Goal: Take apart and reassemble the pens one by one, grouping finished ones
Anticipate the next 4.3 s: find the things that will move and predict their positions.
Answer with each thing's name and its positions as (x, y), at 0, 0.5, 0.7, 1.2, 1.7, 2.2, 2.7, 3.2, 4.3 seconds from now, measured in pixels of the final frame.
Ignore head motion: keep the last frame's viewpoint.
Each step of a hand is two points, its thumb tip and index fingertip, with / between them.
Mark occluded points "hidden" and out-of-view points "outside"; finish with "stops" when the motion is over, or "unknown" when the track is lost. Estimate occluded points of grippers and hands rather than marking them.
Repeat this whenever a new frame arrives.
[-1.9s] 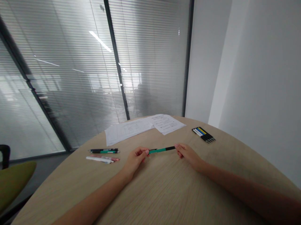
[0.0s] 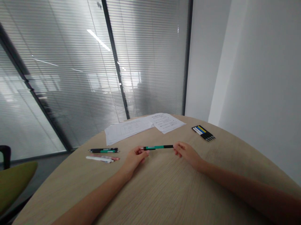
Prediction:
left hand: (150, 150)/(147, 153) (151, 151)/(151, 150) (150, 150)/(149, 155) (146, 147)/(146, 156) (146, 147)/(145, 156) (146, 147)/(145, 157) (147, 148)/(146, 157) (146, 147)/(145, 157) (143, 145)/(143, 154)
right hand: (173, 145)/(174, 152) (175, 144)/(179, 155) (175, 145)/(178, 154) (172, 148)/(171, 149) (172, 148)/(172, 150) (173, 147)/(174, 151) (173, 147)/(176, 154) (173, 147)/(174, 152) (175, 146)/(175, 145)

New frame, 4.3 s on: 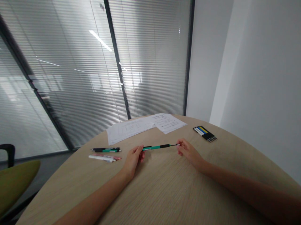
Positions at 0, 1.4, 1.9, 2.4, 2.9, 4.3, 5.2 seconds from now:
green pen barrel: (156, 148) (160, 155) (171, 166) (172, 168) stops
black rubber pen grip: (165, 146) (170, 156) (181, 167) (182, 167) stops
thin black ink refill: (173, 145) (174, 138) (170, 142) (167, 147) (165, 151) (162, 153) (162, 153)
silver pen tip cone: (178, 144) hidden hidden hidden hidden (170, 157) (170, 155)
left hand: (145, 145)/(144, 154) (149, 148)/(148, 158) (159, 164)/(160, 166) (161, 170)/(160, 169) (154, 155)/(153, 159) (153, 158)/(156, 157) (159, 165)/(159, 168)
right hand: (177, 147)/(177, 146) (183, 140)/(183, 144) (180, 142)/(180, 146) (177, 145)/(177, 148) (174, 149)/(175, 152) (171, 158)/(169, 158) (171, 155)/(170, 157)

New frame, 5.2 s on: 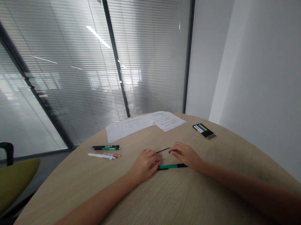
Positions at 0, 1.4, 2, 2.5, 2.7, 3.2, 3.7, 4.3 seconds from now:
green pen barrel: (171, 166) (171, 166) (165, 165) (166, 164) (166, 160) (161, 147) (157, 142) (156, 142)
black rubber pen grip: (182, 166) (182, 166) hidden hidden hidden (176, 146) (177, 143) (173, 150)
silver pen tip cone: (170, 152) hidden (178, 147) (178, 147) hidden hidden hidden hidden
left hand: (158, 162)/(159, 165) (154, 158)/(154, 160) (158, 158)/(159, 160) (164, 169)/(164, 164) (160, 164)/(162, 162) (151, 149)/(151, 148) (145, 143)/(145, 152) (145, 143)/(145, 150)
right hand: (171, 152)/(170, 154) (172, 159)/(172, 160) (170, 168)/(174, 167) (171, 165)/(171, 163) (172, 161)/(169, 160) (175, 149)/(172, 146) (177, 145)/(175, 144) (176, 149)/(171, 150)

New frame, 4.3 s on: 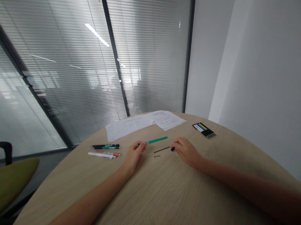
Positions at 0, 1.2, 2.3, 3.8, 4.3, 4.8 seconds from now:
green pen barrel: (156, 141) (153, 139) (155, 139) (151, 141) (150, 148) (149, 146)
black rubber pen grip: (173, 149) (177, 140) (173, 156) (181, 149) stops
left hand: (145, 142)/(145, 149) (144, 141)/(144, 148) (144, 141)/(145, 148) (140, 138)/(140, 144) (142, 142)/(141, 145) (141, 139)/(141, 142)
right hand: (176, 148)/(171, 149) (179, 143)/(175, 139) (171, 156)/(172, 159) (176, 150)/(176, 151) stops

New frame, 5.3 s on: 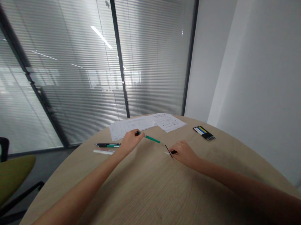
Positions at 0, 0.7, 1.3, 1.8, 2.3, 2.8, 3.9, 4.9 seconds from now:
green pen barrel: (151, 139) (149, 134) (162, 147) (163, 153) (163, 153) (164, 153) (163, 153) (157, 151)
black rubber pen grip: (174, 152) (164, 147) (180, 154) (179, 155) (179, 155) (179, 154) (169, 151) (160, 148)
left hand: (143, 133)/(142, 138) (141, 130)/(140, 137) (153, 143)/(151, 149) (151, 148)/(149, 156) (152, 148)/(149, 156) (155, 151)/(151, 160) (156, 159)/(158, 158) (154, 157)/(156, 155)
right hand: (172, 153)/(169, 154) (161, 149)/(162, 149) (179, 157)/(176, 152) (179, 157)/(175, 155) (179, 158)/(175, 156) (178, 157)/(175, 155) (178, 158)/(174, 145) (162, 150)/(160, 154)

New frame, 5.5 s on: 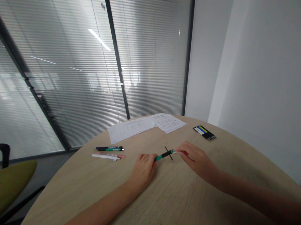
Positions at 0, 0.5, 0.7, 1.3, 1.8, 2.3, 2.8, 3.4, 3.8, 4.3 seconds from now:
green pen barrel: (161, 156) (162, 157) (162, 157) (164, 158) (155, 148) (155, 149) (151, 150) (153, 151) (158, 155) (155, 149)
black rubber pen grip: (166, 154) (167, 154) (167, 155) (169, 156) (157, 144) (158, 145) (156, 148) (158, 149) (163, 155) (158, 145)
thin black ink refill: (169, 153) (169, 153) (169, 153) (169, 153) (169, 153) (171, 162) (172, 150) (172, 150) (174, 153) (165, 140)
left hand: (155, 161)/(158, 159) (155, 162)/(158, 160) (155, 162)/(158, 160) (155, 162)/(159, 160) (152, 157)/(154, 158) (150, 157)/(151, 156) (144, 154)/(146, 153) (145, 155)/(148, 154) (149, 157)/(151, 157) (149, 156)/(151, 155)
right hand: (179, 152)/(176, 154) (179, 152)/(175, 154) (180, 152)/(175, 154) (179, 157)/(172, 151) (174, 166)/(169, 161) (180, 161)/(176, 164) (183, 154)/(177, 154) (184, 155)/(177, 154) (182, 154)/(177, 153) (181, 154)/(174, 146)

